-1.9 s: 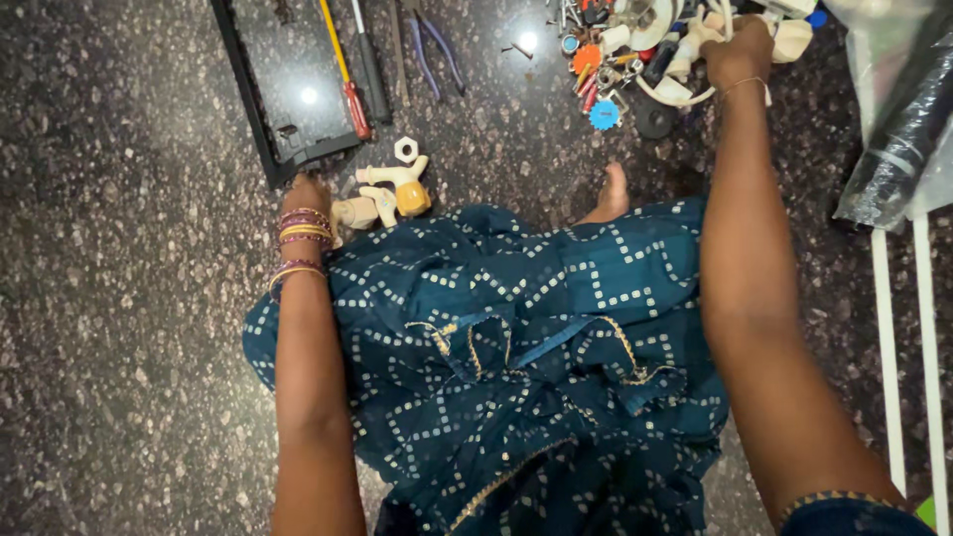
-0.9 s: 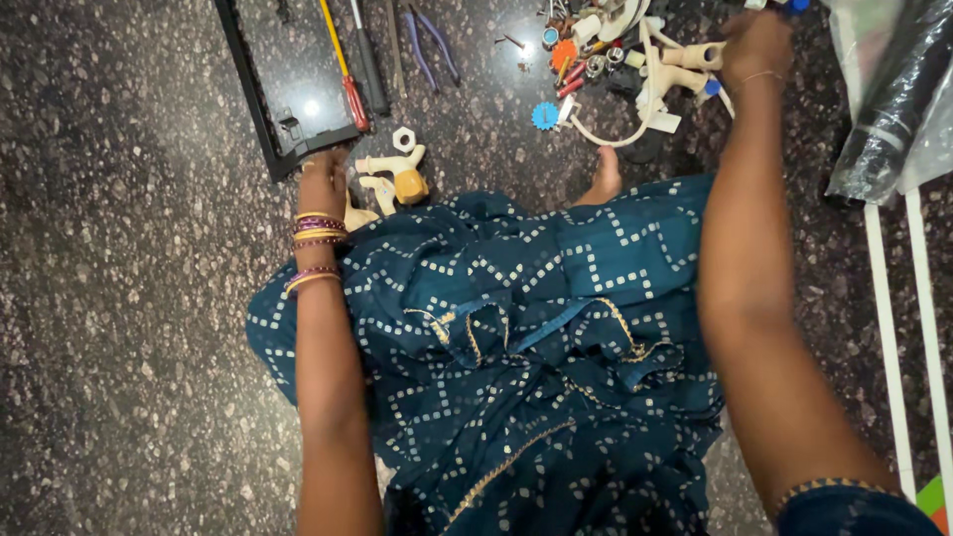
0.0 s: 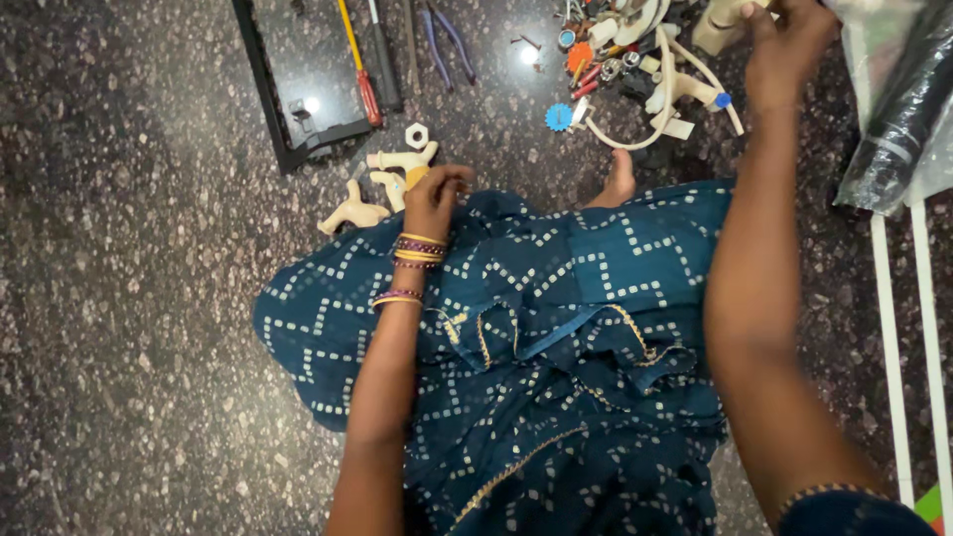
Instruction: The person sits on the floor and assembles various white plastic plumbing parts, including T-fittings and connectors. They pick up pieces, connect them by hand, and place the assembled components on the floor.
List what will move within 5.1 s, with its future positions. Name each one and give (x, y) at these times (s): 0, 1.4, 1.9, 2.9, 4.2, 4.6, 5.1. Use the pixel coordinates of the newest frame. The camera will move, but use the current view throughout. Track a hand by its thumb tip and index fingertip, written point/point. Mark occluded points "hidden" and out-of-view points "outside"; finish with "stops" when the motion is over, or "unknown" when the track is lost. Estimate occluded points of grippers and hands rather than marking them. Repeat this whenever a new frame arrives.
cream plastic tap with large cream knob: (722, 21) (519, 193) (520, 190) (518, 197) (343, 171) (360, 159) (364, 145)
cream plastic tap with white spindle: (682, 88) (682, 88) (682, 88) (682, 88) (682, 88) (682, 88) (659, 53)
left hand: (453, 181)/(465, 173) (520, 209)/(514, 192) (525, 216)/(516, 192) (527, 223)/(508, 189) (349, 192)/(323, 160) (362, 180)/(337, 144) (370, 149)/(358, 132)
right hand: (745, 15)/(753, 7) (537, 157)/(526, 142) (536, 160)/(525, 137) (522, 170)/(553, 175) (692, 87)/(701, 70) (692, 92)/(710, 78) (721, 45)/(738, 33)

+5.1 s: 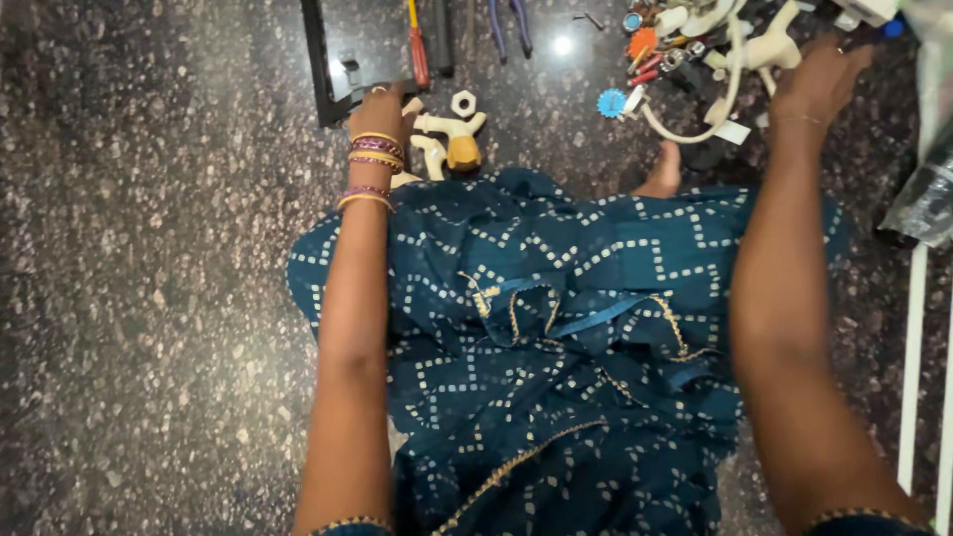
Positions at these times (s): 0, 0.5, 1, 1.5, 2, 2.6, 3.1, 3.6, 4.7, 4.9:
cream plastic tap with large cream knob: (410, 107) (398, 145) stops
cream plastic tap with white spindle: (771, 48) (628, 103) (545, 165) (540, 163) (537, 172) (540, 165) (533, 171) (536, 168) (560, 178) (566, 181)
left hand: (413, 112)/(402, 92) (538, 144)/(533, 113) (518, 149)/(514, 152) (504, 153)/(510, 168) (519, 153)/(546, 156) (524, 158)/(529, 163) (511, 153)/(536, 166) (520, 162)/(528, 160) (549, 167)/(554, 155) (558, 173)/(557, 148)
right hand: (801, 52)/(821, 41) (630, 130)/(621, 119) (554, 195)/(567, 168) (559, 179)/(564, 157) (554, 181)/(551, 183) (573, 169)/(577, 164) (560, 179)/(572, 171) (565, 163)/(573, 166) (577, 159)/(587, 170) (587, 152)/(589, 177)

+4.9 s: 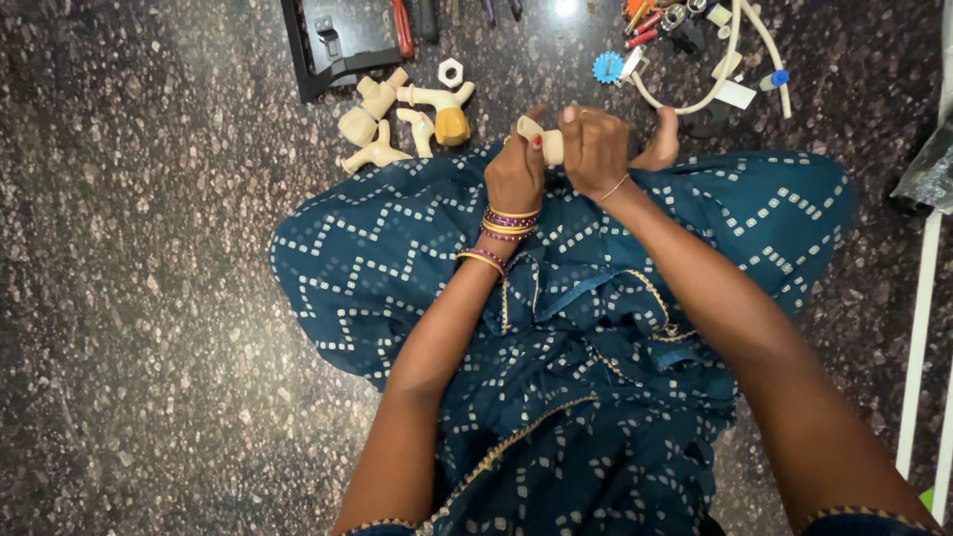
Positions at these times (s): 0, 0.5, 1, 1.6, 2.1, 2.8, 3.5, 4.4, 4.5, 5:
cream plastic tap with white spindle: (545, 141) (551, 140) (512, 138) (468, 95) (395, 94) (392, 107) stops
small white valve with blue knob: (777, 79) (777, 79) (777, 79) (777, 79) hidden hidden (666, 30) (469, 122) (460, 122) (455, 124)
left hand: (538, 135)/(537, 108) (561, 142)/(548, 117) (484, 123)/(520, 132) (470, 98)/(466, 101) (372, 103)/(375, 97) (384, 126)/(368, 121) (454, 122)/(451, 110) (506, 192)/(498, 178) (509, 196)/(497, 186) (509, 195)/(503, 188)
right hand: (568, 110)/(572, 137) (591, 93)/(566, 135) (587, 79)/(560, 125) (557, 121)/(561, 133) (711, 17)/(705, 15) (764, 65)/(770, 53) (692, 24)/(680, 10) (472, 131)/(474, 109) (467, 137)/(468, 112) (645, 29)/outside

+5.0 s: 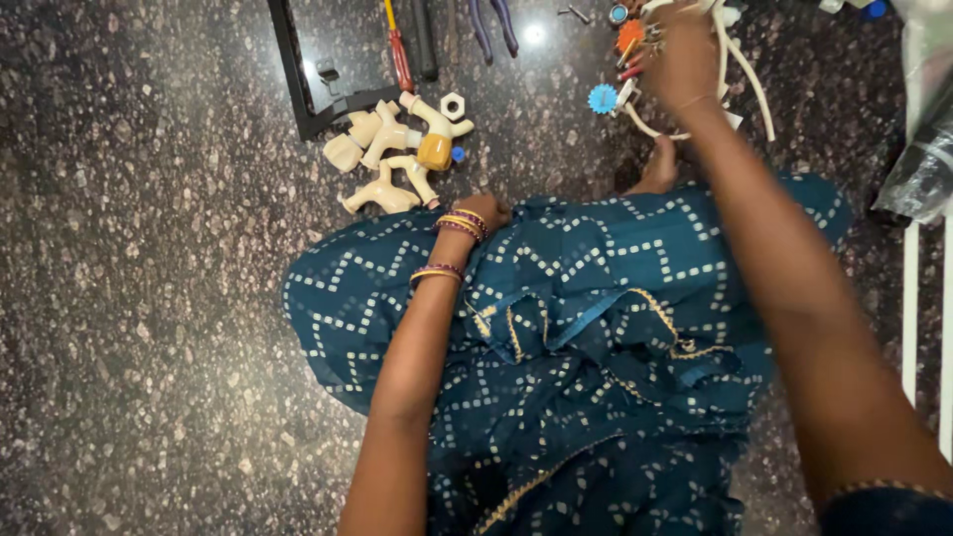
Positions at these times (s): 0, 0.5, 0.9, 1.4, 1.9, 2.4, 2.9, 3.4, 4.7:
curved white flexible hose: (724, 74) (813, 73) (857, 80) outside (639, 27) (620, 41) (572, 114) (539, 57) outside
left hand: (508, 218)/(501, 211) (499, 204)/(497, 202) (499, 201)/(494, 196) (541, 167)/(532, 128) (528, 167)/(547, 154) (512, 165)/(532, 148) (514, 163)/(535, 157) (542, 171)/(547, 153) (582, 225)/(574, 220)
right hand: (637, 60)/(649, 34) (830, 16)/(828, 18) outside/(931, 1) (738, 39)/(695, 52) (661, 54)/(637, 70) (635, 71)/(616, 85) (589, 149)/(596, 162) (566, 169)/(554, 140) (800, 83)/(776, 99)

